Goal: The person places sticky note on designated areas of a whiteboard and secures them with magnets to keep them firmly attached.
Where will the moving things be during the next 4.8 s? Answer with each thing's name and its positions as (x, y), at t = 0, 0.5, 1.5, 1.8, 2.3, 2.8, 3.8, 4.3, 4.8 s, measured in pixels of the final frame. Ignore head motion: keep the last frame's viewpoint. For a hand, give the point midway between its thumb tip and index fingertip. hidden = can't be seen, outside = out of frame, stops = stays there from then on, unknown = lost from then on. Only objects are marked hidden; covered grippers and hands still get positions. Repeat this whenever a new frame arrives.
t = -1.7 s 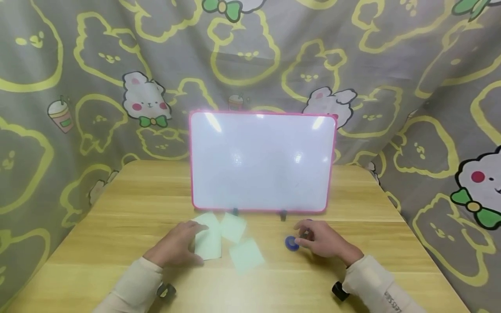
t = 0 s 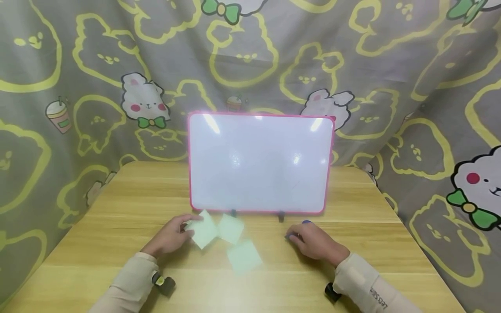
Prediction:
pale green sticky note: (202, 230) (203, 221) (204, 203) (205, 198) (209, 189) (211, 181) (215, 165) (215, 157) (215, 153)
round blue magnet: (289, 237) (288, 234) (284, 218) (283, 211) (277, 198) (267, 187) (246, 163) (236, 158) (227, 151)
left hand: (197, 227) (195, 216) (196, 201) (197, 196) (200, 187) (203, 180) (205, 163) (206, 156) (207, 150)
right hand: (289, 239) (289, 237) (289, 223) (285, 215) (277, 198) (269, 188) (248, 164) (236, 158) (228, 150)

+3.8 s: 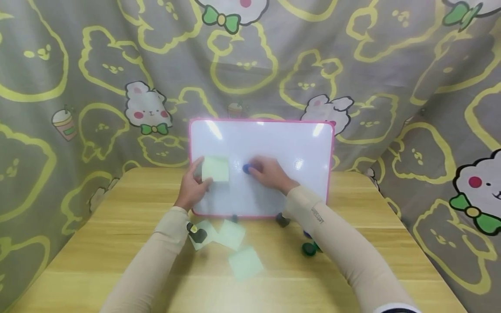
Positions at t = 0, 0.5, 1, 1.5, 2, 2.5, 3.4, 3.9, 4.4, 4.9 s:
pale green sticky note: (215, 170) (216, 162) (216, 158) (217, 153) (218, 150) stops
round blue magnet: (247, 168) (236, 163) (228, 156) (224, 144) (221, 138) (220, 134) stops
left hand: (206, 168) (206, 161) (207, 155) (208, 151) (209, 148) stops
right hand: (248, 168) (237, 163) (228, 155) (223, 144) (220, 137) (222, 132) (224, 131) (225, 130) (228, 133) (237, 137)

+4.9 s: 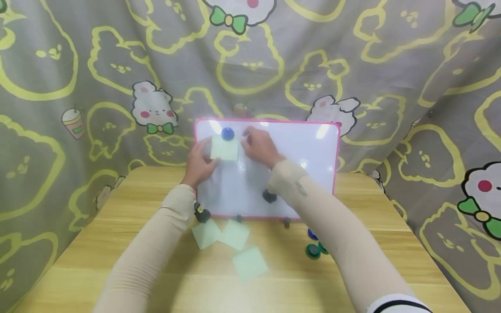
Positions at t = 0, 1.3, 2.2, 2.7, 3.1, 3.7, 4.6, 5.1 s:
round green magnet: (312, 250) (312, 250) (312, 250) (312, 250) (312, 250) (313, 250) (313, 243) (313, 239)
left hand: (214, 147) (204, 177) (198, 207) (193, 240) (194, 246) (192, 249) (192, 238) (197, 225)
right hand: (243, 137) (291, 180) (309, 222) (313, 240) (313, 253) (313, 255) (315, 245) (316, 242)

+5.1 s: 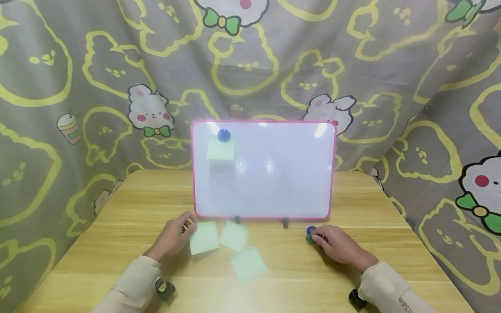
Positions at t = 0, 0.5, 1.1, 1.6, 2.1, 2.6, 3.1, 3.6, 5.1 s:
pale green sticky note: (204, 238) (206, 230) (204, 219) (208, 213) (216, 201) (221, 193) (228, 187) (235, 185) (259, 169)
round green magnet: (311, 238) (311, 231) (311, 224) (311, 215) (311, 208) (309, 198) (305, 185) (301, 179) (285, 161)
left hand: (194, 227) (195, 220) (197, 206) (202, 199) (206, 192) (210, 187) (217, 181) (223, 180) (248, 163)
right hand: (315, 241) (314, 235) (316, 228) (316, 218) (317, 212) (315, 201) (309, 186) (305, 179) (289, 160)

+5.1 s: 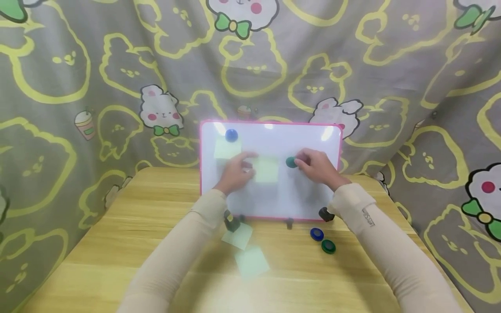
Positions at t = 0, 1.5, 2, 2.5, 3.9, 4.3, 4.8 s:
pale green sticky note: (265, 170) (273, 155) stops
round green magnet: (291, 162) (275, 144) (275, 140) stops
left hand: (255, 163) (265, 144) (264, 144) (266, 144) (267, 144) (267, 143) (265, 140)
right hand: (295, 161) (279, 141) (279, 137) (279, 134) (280, 134) (280, 134) (289, 141)

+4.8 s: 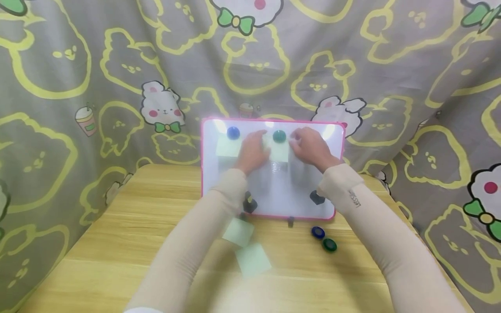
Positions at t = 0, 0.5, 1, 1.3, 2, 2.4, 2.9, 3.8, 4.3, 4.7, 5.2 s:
pale green sticky note: (239, 232) (239, 232) (239, 232) (239, 232) (239, 232) (239, 232) (242, 232) (241, 234) (248, 230) (248, 227) (247, 226)
left hand: (267, 138) (264, 146) (254, 168) (245, 186) (237, 219) (238, 225) (234, 233) (230, 240) (234, 231) (234, 221) (239, 218)
right hand: (292, 139) (303, 152) (312, 175) (313, 196) (314, 227) (313, 232) (314, 234) (314, 236) (315, 236) (317, 232) (319, 228)

